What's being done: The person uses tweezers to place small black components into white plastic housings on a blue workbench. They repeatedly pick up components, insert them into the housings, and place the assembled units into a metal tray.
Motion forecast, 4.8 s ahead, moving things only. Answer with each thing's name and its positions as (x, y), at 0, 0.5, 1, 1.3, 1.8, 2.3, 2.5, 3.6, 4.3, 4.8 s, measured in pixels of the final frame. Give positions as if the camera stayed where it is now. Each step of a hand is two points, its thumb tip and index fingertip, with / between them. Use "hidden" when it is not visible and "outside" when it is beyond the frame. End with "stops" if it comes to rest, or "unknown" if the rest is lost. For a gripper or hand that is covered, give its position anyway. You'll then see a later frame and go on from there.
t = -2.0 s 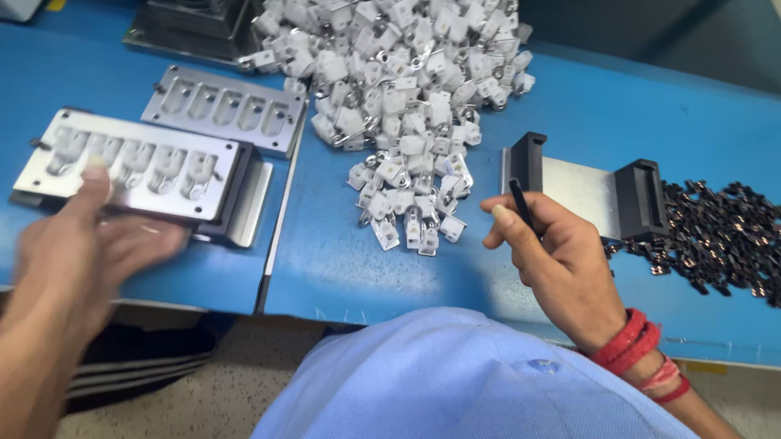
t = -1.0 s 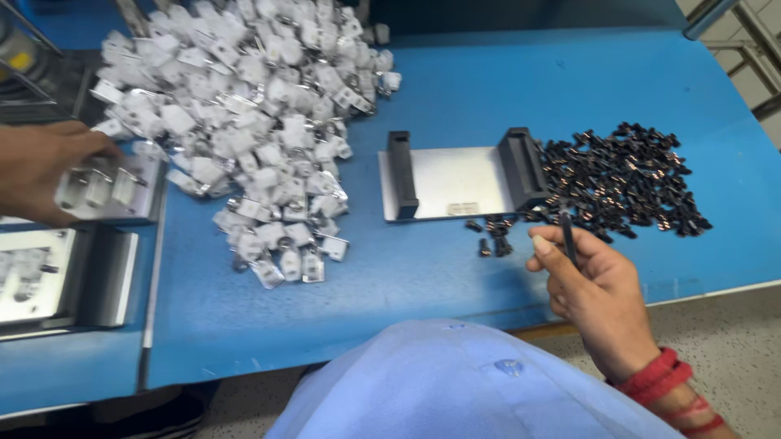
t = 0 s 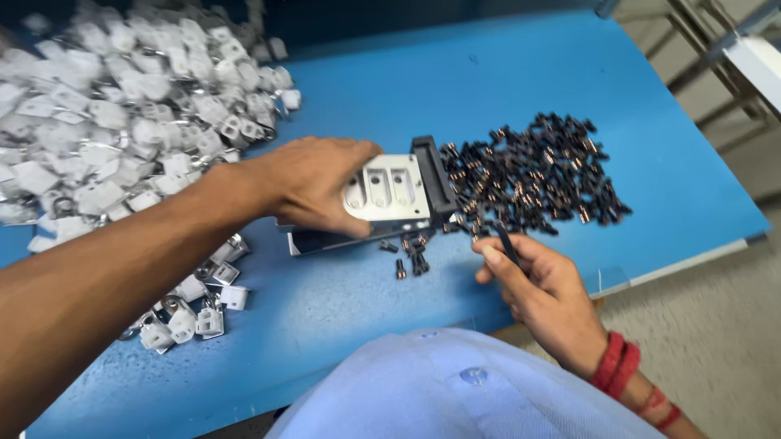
black tweezers: (508, 246) (472, 263) (418, 269) (493, 232) (438, 268) (378, 328) (337, 340) (438, 308) (425, 260) (382, 280)
five-slot metal tray: (356, 191) (372, 186) stops
white plastic housing: hidden hidden (306, 113) (343, 183) (366, 274) (236, 302) (263, 317) (331, 298) (318, 200) (318, 200)
small black component: hidden hidden hidden (436, 223) (389, 264) (315, 372) (310, 364) hidden hidden hidden
left hand: (362, 236)/(371, 160) (372, 157)/(350, 105) (302, 124)/(307, 104) (336, 210)/(340, 164) (384, 288)/(378, 260) (252, 316)/(240, 283) (268, 338)/(261, 297) (360, 312)/(350, 274) (244, 267)/(211, 236) (246, 280)/(226, 260)
right hand: (495, 257)/(478, 248) (445, 262)/(436, 254) (398, 297)/(402, 277) (453, 212)/(443, 230) (400, 255)/(394, 264) (361, 370)/(350, 341) (312, 376)/(310, 350) (407, 330)/(395, 303) (394, 277)/(405, 261) (352, 306)/(363, 287)

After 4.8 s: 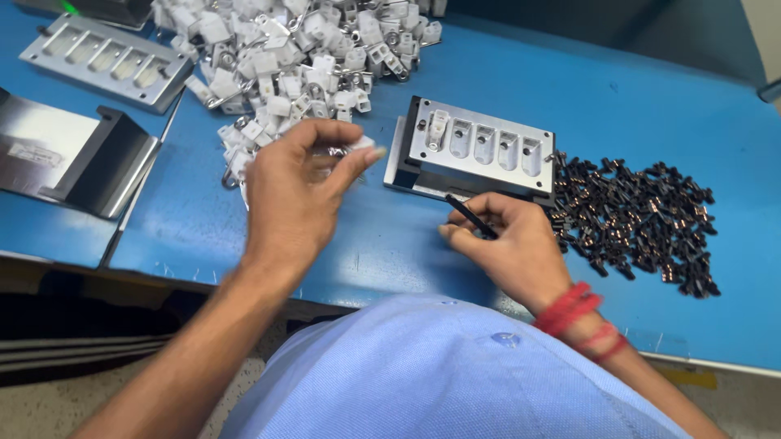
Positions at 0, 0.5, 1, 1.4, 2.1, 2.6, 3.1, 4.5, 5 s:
black tweezers: (471, 217) (492, 204) (469, 235) (471, 224) (514, 216) (550, 216) (482, 222) (502, 248) (465, 213)
white plastic housing: (354, 148) (431, 223) (404, 256) (403, 256) (448, 242) (411, 228) (405, 224) (447, 136) (447, 136)
white plastic housing: hidden hidden hidden hidden hidden hidden hidden (362, 210) (383, 207)
small black component: hidden (449, 220) (422, 234) (428, 238) (425, 231) (424, 226) (419, 222) hidden hidden
left hand: (373, 156)/(356, 138) (439, 192)/(451, 199) (415, 212)/(435, 246) (417, 218)/(435, 234) (499, 281)/(489, 208) (429, 247)/(435, 223) (421, 246)/(430, 221) (401, 223)/(389, 201) (421, 220)/(429, 189)
right hand: (437, 227)/(448, 219) (461, 243)/(460, 219) (435, 258)/(428, 237) (441, 251)/(442, 242) (472, 230)/(485, 222) (537, 233)/(543, 207) (450, 223)/(452, 197) (462, 254)/(473, 233) (446, 223)/(445, 214)

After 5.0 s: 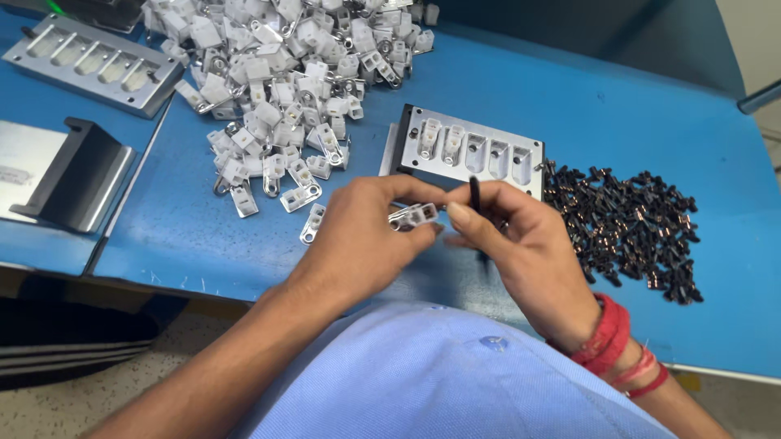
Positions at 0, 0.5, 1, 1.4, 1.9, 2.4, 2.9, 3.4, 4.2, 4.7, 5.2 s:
black tweezers: (477, 222) (492, 225) (524, 165) (558, 205) (522, 237) (503, 203) (517, 225) (556, 200) (543, 228) (530, 243) (488, 248)
white plastic housing: (414, 217) (419, 235) (494, 161) (489, 153) stops
white plastic housing: hidden hidden hidden (323, 216) (394, 225) (422, 208) (422, 211) (427, 210) (507, 156) stops
white plastic housing: hidden hidden hidden hidden hidden hidden hidden hidden (329, 205) (413, 219) (425, 217)
small black component: (441, 209) (425, 227) hidden hidden hidden hidden hidden hidden hidden hidden hidden
small black component: hidden hidden hidden hidden (463, 238) (442, 209) (434, 208) hidden hidden hidden hidden
small black component: hidden hidden hidden hidden hidden hidden hidden hidden hidden (474, 238) (437, 214)
left hand: (436, 228)/(443, 198) (435, 245)/(436, 221) (396, 241)/(371, 179) (350, 228)/(322, 200) (415, 236)/(411, 217) (435, 222)/(448, 187) (437, 226)/(444, 203) (462, 240)/(461, 189) (340, 232)/(338, 202) (445, 235)/(427, 197) (447, 230)/(447, 206)
right hand: (458, 232)/(457, 223) (449, 224)/(454, 197) (486, 184)/(505, 161) (512, 212)/(526, 189) (483, 253)/(476, 235) (456, 220)/(454, 212) (495, 232)/(491, 216) (519, 207)/(508, 186) (498, 227)/(518, 219) (480, 252)/(482, 244) (480, 249)/(479, 238)

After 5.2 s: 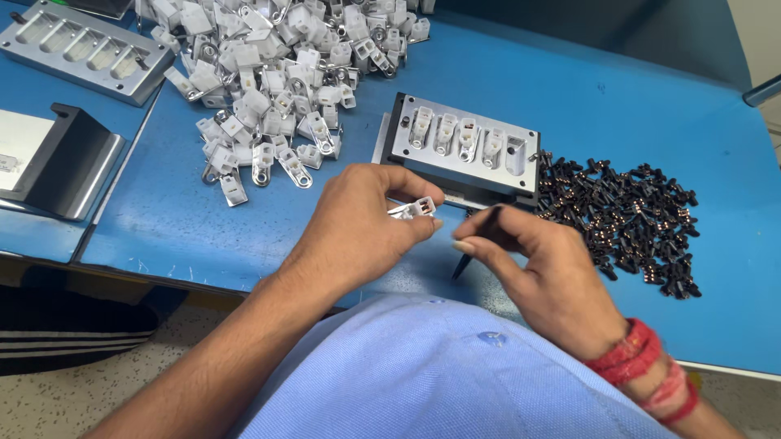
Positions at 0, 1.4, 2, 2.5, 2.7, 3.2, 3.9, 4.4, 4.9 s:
black tweezers: (477, 241) (573, 156) (560, 163) (567, 236) (564, 217) (567, 196) outside (115, 35) outside
five-slot metal tray: (467, 140) (467, 140) (483, 146) (477, 143) (489, 147) (477, 144) (175, 38) outside (17, 148)
five-slot metal tray: (84, 46) (84, 46) (84, 46) (84, 46) (84, 46) (84, 46) (84, 46) (103, 59) (98, 18)
white plastic housing: (420, 127) hidden hidden (438, 130) (455, 135) (435, 131) outside outside outside
white plastic housing: (444, 134) hidden hidden (455, 135) (470, 140) (456, 137) (96, 12) outside outside
white plastic housing: (467, 139) hidden (471, 139) (481, 142) (494, 147) (481, 144) (140, 29) outside outside
white plastic housing: (492, 148) (492, 148) (495, 149) (501, 150) (515, 153) (505, 152) (188, 45) outside outside
white plastic housing: (412, 210) (530, 155) (519, 154) (521, 154) (531, 156) (524, 157) (245, 63) (15, 154) (17, 140)
left hand: (435, 223)/(436, 198) (481, 185)/(489, 114) (484, 147)/(480, 114) (456, 157)/(451, 179) (459, 184)/(454, 197) (463, 149)/(445, 140) (95, 46)/(146, 46) outside outside
right hand: (469, 242)/(468, 231) (528, 166)/(555, 140) (528, 165)/(545, 143) (539, 239)/(546, 197) (532, 223)/(540, 172) (537, 197)/(555, 136) (229, 7)/outside (70, 73)/(106, 22) outside

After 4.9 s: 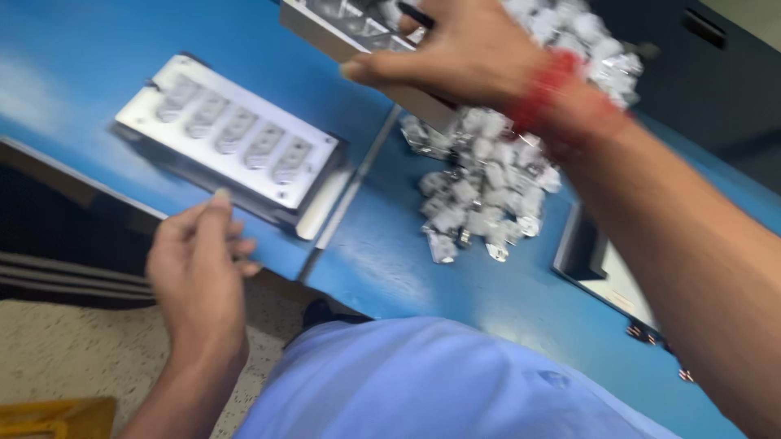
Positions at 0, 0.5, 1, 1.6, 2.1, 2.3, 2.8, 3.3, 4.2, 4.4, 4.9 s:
black tweezers: (416, 16) hidden hidden (646, 352) (719, 377) (728, 368) outside outside outside outside (649, 352)
five-slot metal tray: (372, 43) (663, 265) stops
white plastic housing: hidden hidden hidden hidden (731, 335) outside (775, 381) (758, 356) (715, 279) (708, 279) (746, 295)
white plastic housing: hidden hidden hidden hidden hidden hidden hidden hidden (546, 313) (546, 313) (570, 321)
small black component: hidden hidden hidden (624, 333) (670, 337) (677, 323) (678, 332) (673, 314) hidden hidden hidden
small black component: hidden hidden hidden hidden hidden hidden hidden (651, 347) (651, 347) (651, 347) (636, 349)
left hand: (235, 196)/(236, 203) (502, 280)/(467, 206) (484, 153)/(482, 109) (572, 262)/(545, 201) (656, 324)/(649, 296) (688, 342)/(688, 307) (682, 360)/(678, 331) (660, 333)/(669, 310) (651, 259)/(649, 225) (638, 254)/(647, 213) (591, 340)/(597, 313)
right hand: (360, 82)/(398, 27) (658, 314)/(675, 242) (713, 340)/(718, 313) (611, 350)/(625, 344) (701, 360)/(679, 356) (701, 329)/(687, 329) outside outside outside (776, 382)/(746, 357) (627, 348)/(637, 340)

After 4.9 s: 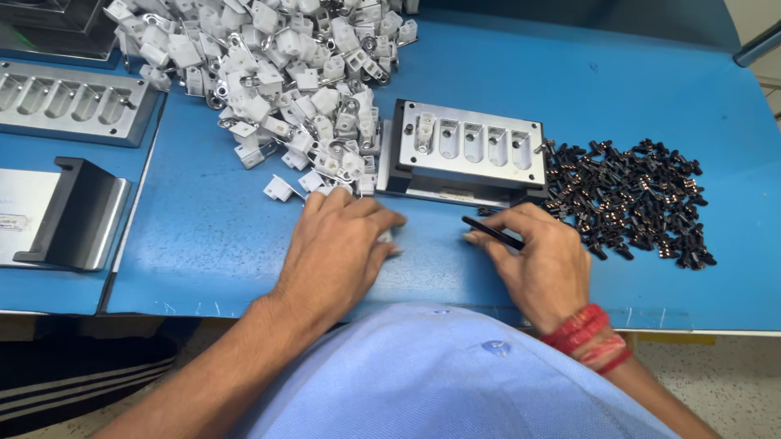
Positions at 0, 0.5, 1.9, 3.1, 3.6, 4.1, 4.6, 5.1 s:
black tweezers: (494, 234) (514, 250) (560, 209) (497, 190) (583, 219) (525, 200) (508, 120) (586, 229)
white plastic housing: (384, 238) (434, 219) (463, 130) stops
white plastic housing: (364, 253) (364, 253) (364, 253) (436, 215) (430, 220) (433, 209) (478, 131) (489, 136)
white plastic housing: (279, 189) (279, 189) (279, 189) (279, 189) (279, 189) (279, 189) (281, 186) (321, 172)
small black component: (470, 237) (455, 215) hidden hidden hidden hidden hidden hidden
small black component: hidden hidden hidden (452, 203) (441, 216) hidden hidden hidden
left hand: (401, 247)/(402, 218) (443, 239)/(454, 208) (458, 142)/(441, 94) (453, 229)/(448, 199) (447, 236)/(440, 216) (459, 243)/(444, 165) (283, 199)/(281, 161) (310, 157)/(327, 145)
right hand: (471, 239)/(481, 227) (478, 230)/(479, 211) (545, 217)/(532, 209) (457, 217)/(464, 204) (533, 232)/(531, 208) (486, 211)/(476, 192) (476, 146)/(498, 123) (545, 227)/(564, 212)

